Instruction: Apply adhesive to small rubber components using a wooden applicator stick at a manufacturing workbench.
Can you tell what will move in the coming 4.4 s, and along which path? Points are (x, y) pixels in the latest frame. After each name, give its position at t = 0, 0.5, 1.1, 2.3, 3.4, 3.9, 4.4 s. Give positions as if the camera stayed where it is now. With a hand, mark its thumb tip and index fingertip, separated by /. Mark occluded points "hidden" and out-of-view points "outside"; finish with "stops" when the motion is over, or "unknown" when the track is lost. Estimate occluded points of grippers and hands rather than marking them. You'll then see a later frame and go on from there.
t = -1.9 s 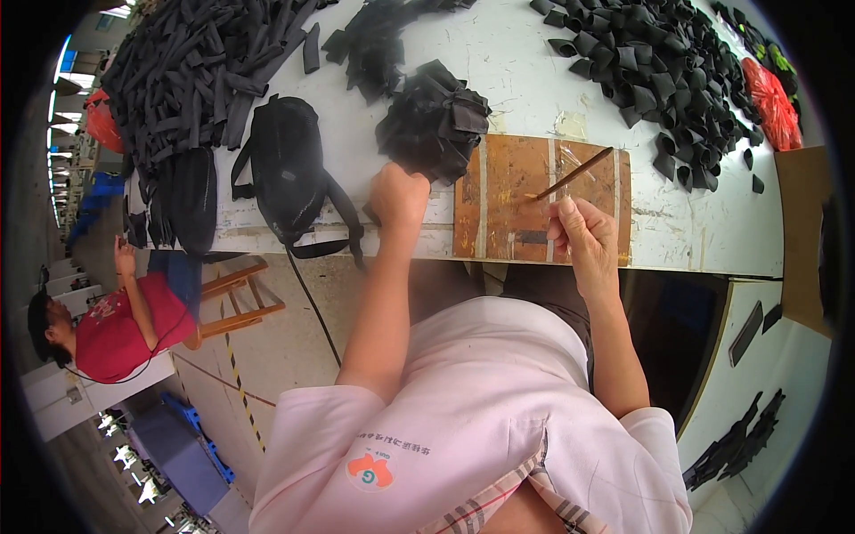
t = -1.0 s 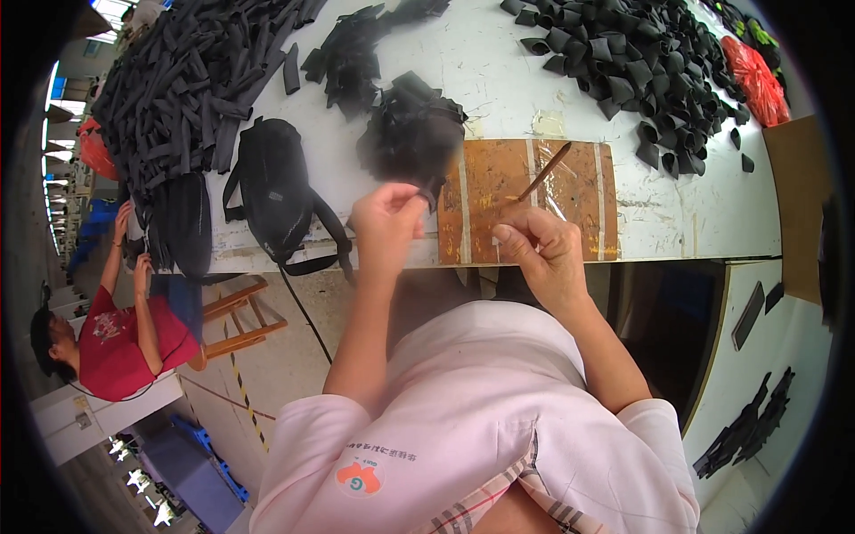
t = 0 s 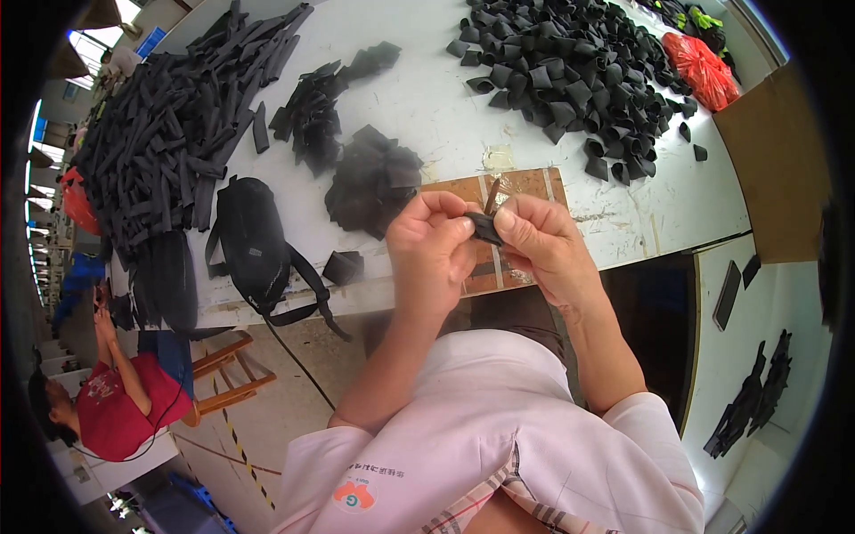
small black rubber sleeve: (484, 227) (494, 196) (494, 180) (484, 198) hidden hidden hidden
small black rubber sleeve: (343, 267) (343, 267) (343, 267) (343, 267) (359, 259) (432, 242) (456, 256)
left hand: (462, 220)/(464, 205) (458, 188)/(447, 157) (493, 189)/(484, 173) (478, 184)/(486, 172) (349, 257)/(342, 256) (418, 233)/(415, 224) (441, 237)/(441, 230)
right hand: (507, 203)/(503, 231) (523, 187)/(518, 192) (488, 219)/(500, 206) (488, 215)/(501, 205) (501, 236)/(485, 259) (488, 253)/(481, 273) (451, 272)/(467, 268)

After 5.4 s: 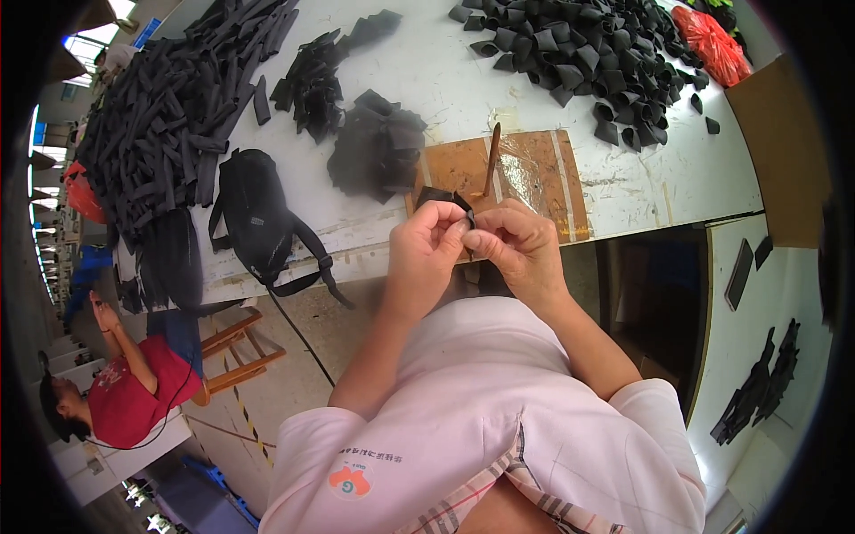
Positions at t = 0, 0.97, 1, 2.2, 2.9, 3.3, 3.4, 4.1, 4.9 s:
small black rubber sleeve: (465, 212) (479, 203) (477, 203) (487, 148) (497, 147) (469, 134) (463, 137) (471, 142) (500, 195)
left hand: (464, 223)/(465, 220) (461, 209)/(458, 200) (461, 206)/(457, 198) (452, 131)/(466, 115) (484, 143)/(486, 116) (417, 132)/(432, 129) (413, 133)/(428, 130) (425, 141)/(436, 130) (488, 203)/(479, 200)
right hand: (467, 244)/(472, 227) (501, 207)/(496, 209) (500, 203)/(497, 210) (493, 119)/(496, 153) (501, 133)/(503, 140) (481, 159)/(498, 138) (482, 158)/(497, 142) (490, 149)/(508, 156) (497, 223)/(511, 206)

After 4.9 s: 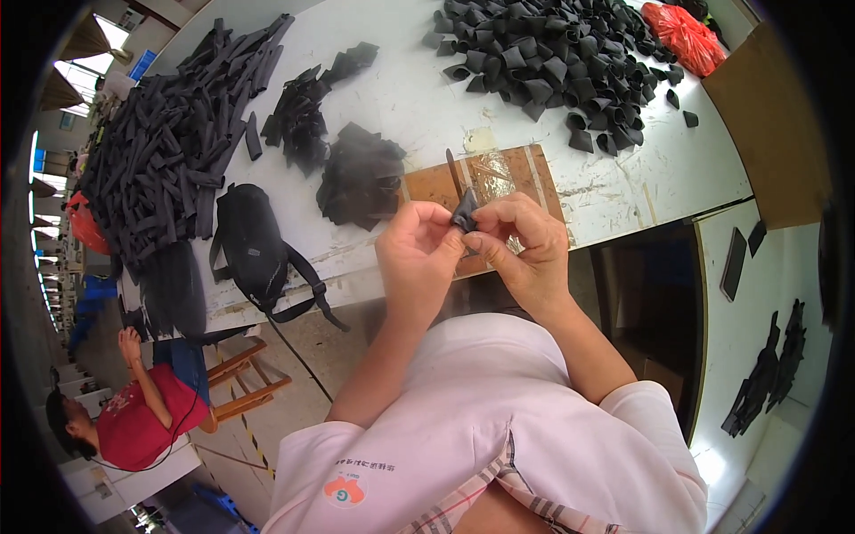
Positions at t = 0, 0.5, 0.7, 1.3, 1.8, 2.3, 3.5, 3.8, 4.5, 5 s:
small black rubber sleeve: (465, 212) (460, 216) (465, 220) (477, 235) (531, 131) hidden hidden hidden hidden hidden
small black rubber sleeve: hidden hidden hidden (412, 225) (421, 227) (460, 252) (459, 230) (458, 223) (447, 176) (449, 172)
left hand: (459, 221)/(450, 219) (448, 231)/(440, 225) (455, 233)/(446, 227) (467, 239)/(465, 229) (420, 238)/(416, 227) (443, 240)/(445, 231) (443, 232)/(438, 214) (450, 221)/(441, 204) (417, 172)/(427, 148) (448, 166)/(438, 137)
right hand: (467, 239)/(479, 222) (476, 243)/(475, 224) (479, 246)/(480, 229) (481, 224)/(481, 223) (545, 113)/(525, 132) (460, 227)/(458, 234) (470, 226)/(472, 219) (477, 211)/(473, 222) (456, 137)/(460, 172) (463, 151)/(467, 166)

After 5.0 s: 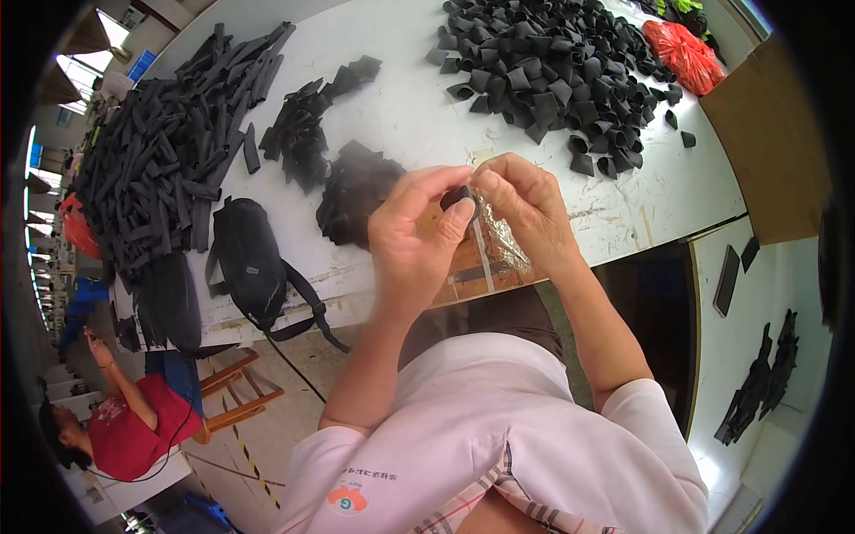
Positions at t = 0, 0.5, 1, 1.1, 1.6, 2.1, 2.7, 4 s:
small black rubber sleeve: (458, 203) (440, 197) (436, 202) (442, 206) (558, 79) hidden hidden hidden
small black rubber sleeve: hidden hidden hidden hidden hidden hidden (423, 246) (446, 246)
small black rubber sleeve: hidden hidden hidden hidden hidden hidden (405, 235) (419, 186)
left hand: (459, 198)/(450, 168) (399, 190)/(410, 186) (401, 201)/(406, 199) (407, 204)/(413, 203) (431, 213)/(425, 201) (385, 195)/(376, 194) (399, 226)/(397, 216) (439, 262)/(439, 263)
right hand: (474, 183)/(475, 196) (461, 208)/(471, 186) (462, 209)/(470, 199) (460, 211)/(470, 204) (550, 122)/(530, 144) (487, 244)/(478, 268) (435, 243)/(440, 246) (454, 265)/(456, 259)

